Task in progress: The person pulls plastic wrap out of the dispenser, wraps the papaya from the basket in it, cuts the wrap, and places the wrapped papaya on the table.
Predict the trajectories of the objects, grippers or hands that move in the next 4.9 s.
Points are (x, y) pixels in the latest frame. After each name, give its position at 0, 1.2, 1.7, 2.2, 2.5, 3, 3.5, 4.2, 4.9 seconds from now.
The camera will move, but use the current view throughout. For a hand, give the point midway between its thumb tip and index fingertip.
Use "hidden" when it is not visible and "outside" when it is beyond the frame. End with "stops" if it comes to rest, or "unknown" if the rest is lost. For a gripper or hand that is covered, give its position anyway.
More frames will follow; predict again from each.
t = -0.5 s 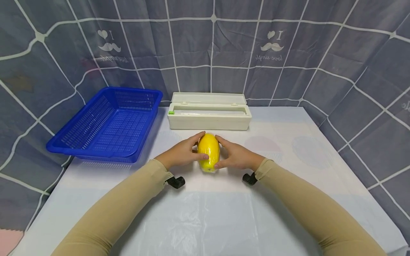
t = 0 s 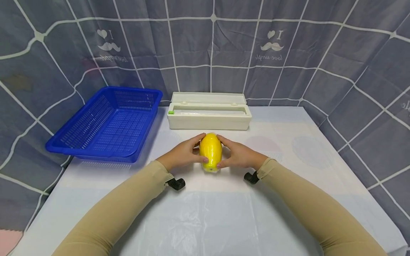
yellow papaya in plastic wrap: (210, 152) (208, 152) (206, 151) (205, 151) (204, 152) (201, 152) (204, 152) (211, 152) (211, 153)

